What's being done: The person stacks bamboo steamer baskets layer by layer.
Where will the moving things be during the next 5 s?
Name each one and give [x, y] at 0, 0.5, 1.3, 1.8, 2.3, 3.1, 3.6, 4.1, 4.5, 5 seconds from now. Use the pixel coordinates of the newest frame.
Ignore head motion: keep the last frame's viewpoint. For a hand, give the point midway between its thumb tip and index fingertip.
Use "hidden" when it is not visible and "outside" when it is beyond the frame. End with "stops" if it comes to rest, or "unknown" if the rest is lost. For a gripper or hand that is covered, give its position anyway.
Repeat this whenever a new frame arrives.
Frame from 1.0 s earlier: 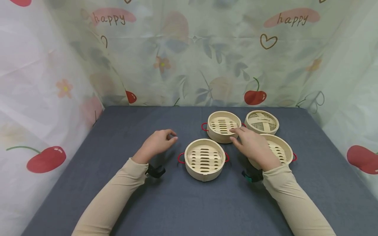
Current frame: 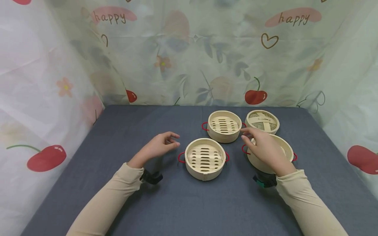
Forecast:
left hand: [180, 140] [183, 144] [185, 150] [185, 152] [187, 154] [187, 157] stops
right hand: [239, 133] [245, 135] [263, 135] [278, 135] [283, 135] [283, 139] [283, 140] [282, 143] [282, 144] [282, 147]

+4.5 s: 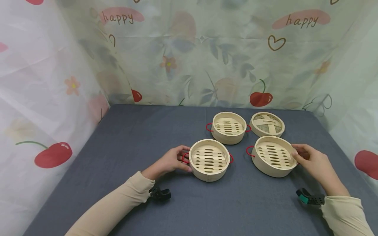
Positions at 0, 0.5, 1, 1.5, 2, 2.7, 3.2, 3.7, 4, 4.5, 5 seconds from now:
bamboo steamer basket with red handles: [276, 155] [276, 155] [276, 155] [276, 155] [275, 156] [275, 156] [275, 156] [275, 154] [275, 153] [273, 149] [268, 145]
right hand: [287, 147] [288, 150] [289, 153] [288, 157] [288, 158] [288, 159] [288, 160] [288, 159] [288, 159] [287, 154] [283, 150]

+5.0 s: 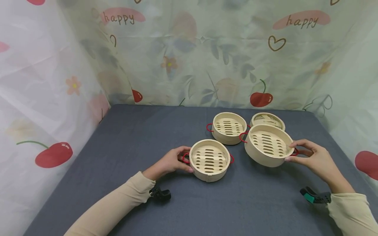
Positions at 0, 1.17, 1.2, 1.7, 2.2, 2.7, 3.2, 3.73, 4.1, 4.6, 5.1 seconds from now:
bamboo steamer basket with red handles: [269, 145] [254, 141] [254, 141] [248, 140] [242, 140] [234, 143] [227, 144] [223, 146] [219, 148] [214, 150] [213, 151]
right hand: [284, 150] [269, 146] [269, 145] [264, 145] [257, 144] [249, 146] [243, 147] [238, 149] [235, 151] [231, 153] [229, 153]

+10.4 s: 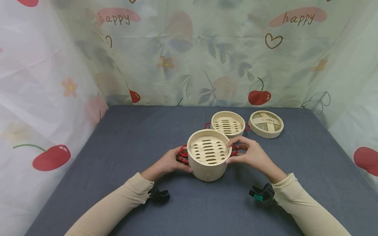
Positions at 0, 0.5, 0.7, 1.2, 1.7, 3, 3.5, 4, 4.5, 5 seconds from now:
right hand: [225, 152] [225, 152] [225, 152] [225, 152] [226, 150] [243, 128] [245, 120] [244, 121] [242, 126] [240, 127]

